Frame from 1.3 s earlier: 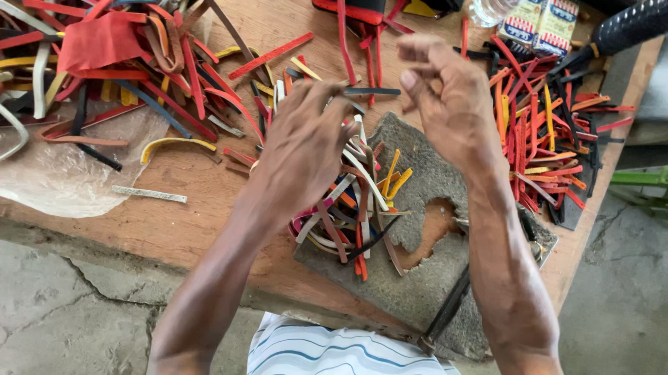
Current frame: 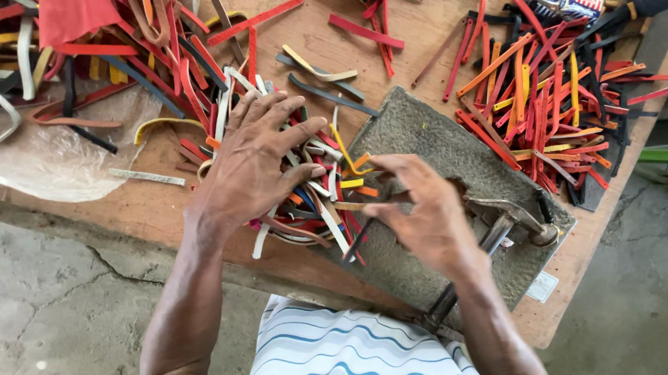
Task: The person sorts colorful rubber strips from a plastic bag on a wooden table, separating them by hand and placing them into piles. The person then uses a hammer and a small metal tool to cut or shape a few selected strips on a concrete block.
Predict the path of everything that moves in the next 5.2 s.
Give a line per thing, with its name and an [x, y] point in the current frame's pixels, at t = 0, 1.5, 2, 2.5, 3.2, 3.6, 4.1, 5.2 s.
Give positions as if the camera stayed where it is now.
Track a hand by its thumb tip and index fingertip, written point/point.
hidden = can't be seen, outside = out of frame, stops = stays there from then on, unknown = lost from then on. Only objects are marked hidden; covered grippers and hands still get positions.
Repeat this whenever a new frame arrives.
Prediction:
black tapered rubber strip: [358, 241] [356, 192] [342, 173] [351, 143] [356, 148] [359, 151] [357, 150] [358, 145]
brown rubber strip: hidden hidden [392, 189] [393, 185] [418, 183] [482, 122] [477, 122] [387, 145]
bent yellow rubber strip: [347, 154] [347, 154] [347, 154] [347, 154] [347, 154] [347, 154] [347, 154] [389, 163]
bunch of multicolored rubber strips: [282, 167] [249, 145] stops
left hand: [328, 174]/[325, 124] [324, 265]/[332, 244] [339, 201]/[330, 190] [339, 180]/[349, 175] [348, 183]/[358, 177] [353, 189]/[359, 182] [350, 188]/[358, 184] [342, 182]/[353, 162]
right hand: [369, 212]/[371, 168] [372, 212]/[379, 196] [396, 187]/[391, 168] [400, 176]/[393, 169] [425, 178]/[420, 166] [490, 112]/[486, 101] [482, 117]/[482, 108] [393, 176]/[396, 146]

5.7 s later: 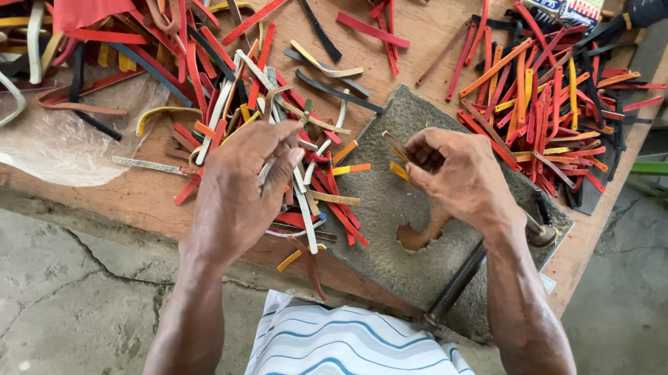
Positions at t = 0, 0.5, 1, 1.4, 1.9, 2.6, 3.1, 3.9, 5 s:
brown rubber strip: [397, 147] [399, 100] [393, 92] [393, 92] [393, 92] hidden hidden hidden hidden
bent yellow rubber strip: [400, 171] [380, 118] [376, 106] [376, 106] [376, 106] hidden hidden hidden hidden
bunch of multicolored rubber strips: [266, 135] [266, 135] [266, 135] [256, 160] [245, 141] [250, 111] [246, 127] [246, 127] [263, 57]
left hand: [302, 153]/[299, 121] [307, 292]/[280, 174] [278, 231]/[258, 163] [256, 209]/[181, 146] [233, 208]/[185, 156] [217, 131]/[212, 129] [260, 145]/[251, 160] [220, 157]/[232, 104] [198, 131]/[181, 105]
right hand: [410, 169]/[411, 154] [383, 145]/[394, 101] [325, 301]/[303, 289] [304, 264]/[282, 252] [295, 170]/[275, 133] [336, 99]/[302, 43] [327, 198]/[288, 128] [338, 113]/[314, 103] [304, 72]/[298, 18]

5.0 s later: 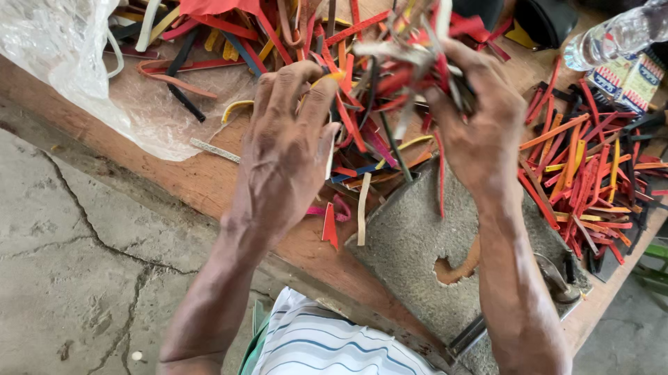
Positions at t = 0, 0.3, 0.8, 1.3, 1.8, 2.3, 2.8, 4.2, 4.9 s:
bunch of multicolored rubber strips: [402, 73] [357, 67] [380, 81] stops
tan-orange rubber strip: hidden hidden [428, 141] [431, 171] [437, 171] [442, 141] [442, 141] hidden hidden
orange rubber strip: hidden hidden [403, 157] [423, 162] [420, 166] [441, 169] [474, 197] [517, 179] [517, 179]
beige rubber strip: [362, 208] [362, 208] [398, 218] [402, 230] [396, 241] [396, 241] [401, 242] [381, 158] [379, 179]
thin red rubber strip: hidden hidden hidden hidden hidden hidden hidden [497, 124] [458, 149]
left hand: [329, 120]/[331, 94] [380, 178]/[380, 165] [393, 177]/[394, 170] [393, 187]/[400, 177] [400, 192]/[409, 163] [404, 182]/[422, 180] [385, 245]/[380, 241] [399, 172]/[400, 196] [403, 173]/[411, 171]
right hand: [422, 94]/[438, 48] [362, 118]/[395, 8] [483, 144]/[487, 133] [415, 177]/[414, 159] [439, 165]/[427, 148] [449, 171]/[440, 154] [475, 192]/[484, 173] [425, 166]/[420, 148] [424, 164]/[421, 161]

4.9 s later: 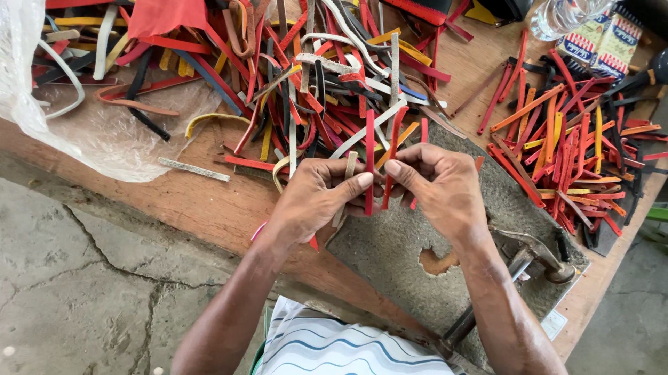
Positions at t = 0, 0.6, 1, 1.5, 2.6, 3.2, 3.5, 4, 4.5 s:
clear plastic bag: [42, 115] [42, 115] [42, 115] [42, 115] [42, 115] [42, 115] outside outside outside
bunch of multicolored rubber strips: [329, 89] [329, 89] [329, 89] [329, 89] [329, 89] [261, 82] [212, 101] stops
orange rubber strip: [479, 165] [479, 165] [463, 218] [461, 189] [436, 199] stops
beige rubber strip: [345, 187] [357, 175] [337, 174] [416, 188] hidden hidden hidden hidden hidden
crimson rubber strip: [369, 162] [376, 161] [357, 142] [432, 185] [394, 134] hidden hidden hidden hidden
thin red rubber strip: [392, 156] [386, 162] [403, 147] [403, 147] hidden hidden hidden hidden hidden
heap of mixed rubber strips and scraps: hidden hidden hidden hidden hidden outside outside outside [8, 75]
left hand: [369, 178]/[379, 174] [375, 186]/[383, 173] [360, 176]/[360, 162] [428, 206]/[436, 181] [307, 207]/[302, 182] [233, 185]/[210, 150] [32, 125]/outside outside outside
right hand: [389, 166]/[388, 162] [388, 169]/[384, 169] [448, 167]/[457, 161] [450, 193]/[478, 162] [374, 201]/[392, 145] [289, 168]/[276, 149] [219, 206]/[182, 171] [181, 216]/[160, 175] [123, 131]/[87, 91]

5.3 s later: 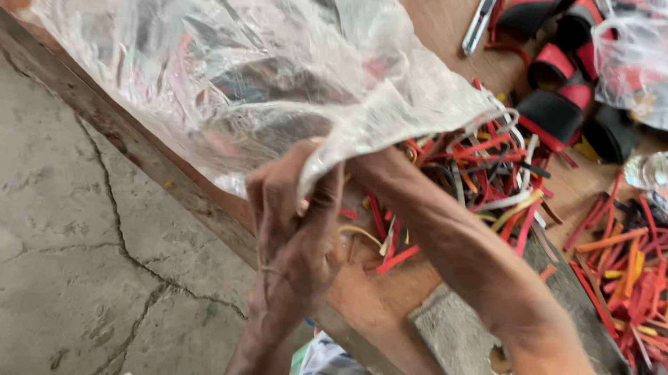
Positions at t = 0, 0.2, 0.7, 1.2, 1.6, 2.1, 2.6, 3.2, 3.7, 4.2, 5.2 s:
clear plastic bag: [245, 83] [240, 81] [265, 93] stops
heap of mixed rubber strips and scraps: [303, 94] [384, 207] [425, 202] [457, 195] [453, 189] [453, 189] [453, 189] [453, 189] [447, 174] [473, 180] [428, 166]
long white rubber strip: hidden hidden hidden [514, 189] [514, 189] [514, 189] [491, 142] [533, 190] [537, 175] stops
left hand: [333, 191]/[340, 143] [311, 191]/[322, 140] [397, 280]/[402, 258] [447, 284]/[460, 233] [444, 283]/[452, 237] [424, 323]/[465, 262] [444, 317]/[478, 267] [464, 292]/[495, 253] [424, 212]/[458, 163] [434, 230]/[507, 202] [413, 202]/[412, 185]
right hand: [311, 127]/[285, 99] [367, 170]/[341, 152] [455, 257]/[408, 230] [451, 306]/[452, 235] [471, 308]/[466, 257] [548, 253]/[562, 227] [497, 168]/[508, 158] [538, 217]/[548, 212] [553, 238]/[564, 218] [503, 274]/[503, 260] [502, 299]/[505, 281]

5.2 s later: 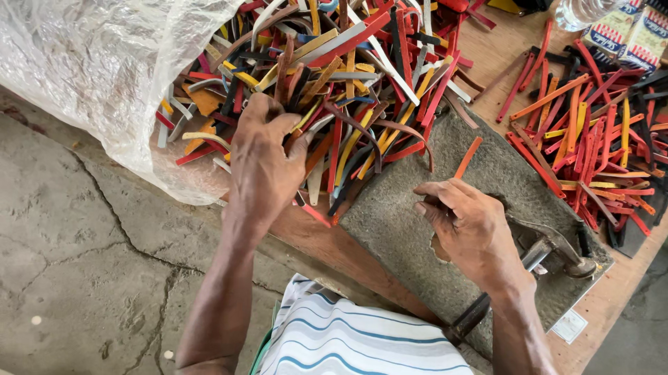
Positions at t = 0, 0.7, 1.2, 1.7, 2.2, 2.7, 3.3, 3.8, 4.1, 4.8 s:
heap of mixed rubber strips and scraps: [303, 94] [302, 92] [300, 98] [300, 98] [288, 94] stops
left hand: [307, 137]/[300, 120] [293, 111]/[285, 86] [348, 172]/[335, 153] [369, 171]/[365, 150] [323, 132]/[312, 95] [351, 134]/[353, 104] [389, 150]/[396, 104] [411, 170]/[396, 104] [407, 164]/[393, 101] [386, 170]/[401, 126]
right hand: [416, 210]/[417, 191] [424, 208]/[426, 190] [392, 212]/[390, 192] [449, 148]/[449, 136] [469, 122]/[472, 89] [482, 141]/[502, 96] [434, 132]/[426, 104] [454, 76]/[465, 35] [468, 73]/[456, 32] [460, 70]/[456, 31]

